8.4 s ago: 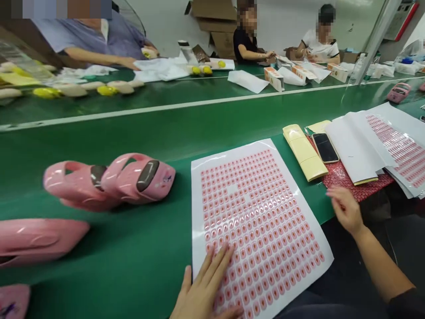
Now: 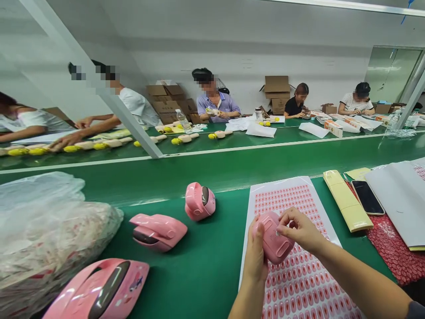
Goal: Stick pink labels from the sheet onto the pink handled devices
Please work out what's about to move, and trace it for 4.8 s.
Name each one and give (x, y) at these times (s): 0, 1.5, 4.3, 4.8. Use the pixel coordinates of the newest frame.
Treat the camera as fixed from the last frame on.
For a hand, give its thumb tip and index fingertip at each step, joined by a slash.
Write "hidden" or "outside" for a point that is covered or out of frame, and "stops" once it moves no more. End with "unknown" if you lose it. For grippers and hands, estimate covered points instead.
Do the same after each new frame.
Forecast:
pink handled device: (273, 237) (270, 238) (226, 214) (226, 214)
left hand: (259, 222)/(261, 215) (244, 225)/(263, 214) unknown
right hand: (273, 231)/(279, 232) (288, 218)/(288, 205) (326, 169)/(327, 169) (326, 173)/(329, 171)

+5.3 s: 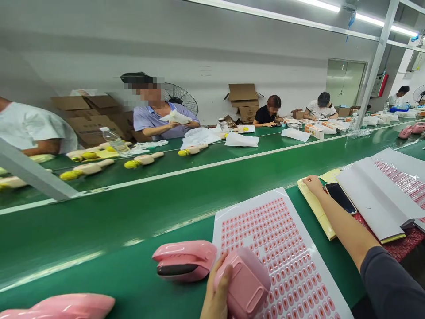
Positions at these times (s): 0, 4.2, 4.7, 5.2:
pink handled device: (243, 282) (245, 275) (250, 289) outside
right hand: (302, 181)/(304, 178) (255, 270)/(252, 281) (256, 269)/(253, 254) outside/(236, 268)

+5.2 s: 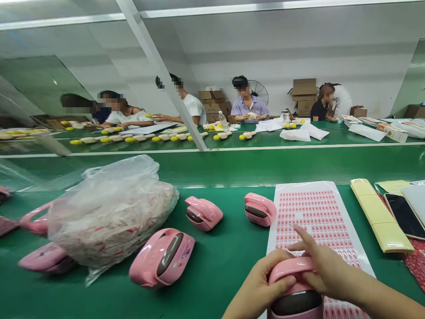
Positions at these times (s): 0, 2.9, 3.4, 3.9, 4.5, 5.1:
pink handled device: (295, 289) hidden hidden hidden (221, 244) (221, 244)
pink handled device: (203, 213) hidden hidden (293, 229) (289, 224) (291, 224)
right hand: (299, 274)/(290, 226) (363, 171)/(365, 171) (360, 175)/(362, 175) (357, 167)/(357, 168) (294, 220)/(300, 224) (296, 220)/(301, 225)

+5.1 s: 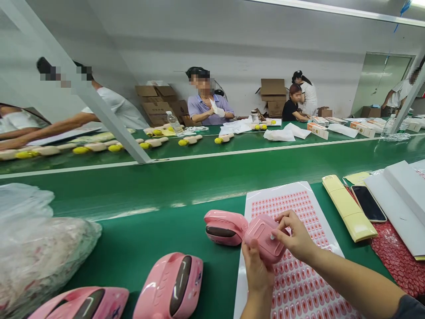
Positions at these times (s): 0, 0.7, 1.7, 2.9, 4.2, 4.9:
pink handled device: (266, 238) (262, 240) (304, 269) (156, 235) (156, 235) hidden
pink handled device: (81, 305) (81, 305) (81, 305) (81, 305) (282, 259) (267, 225)
left hand: (250, 237)/(253, 226) (242, 238)/(255, 224) (302, 253)/(297, 237) (140, 253)/(119, 246) (268, 235)/(277, 229) (245, 225)/(255, 212)
right hand: (271, 233)/(277, 237) (275, 251)/(269, 246) (307, 229)/(316, 198) (294, 234)/(294, 219) (290, 238)/(291, 199) (308, 188)/(309, 180)

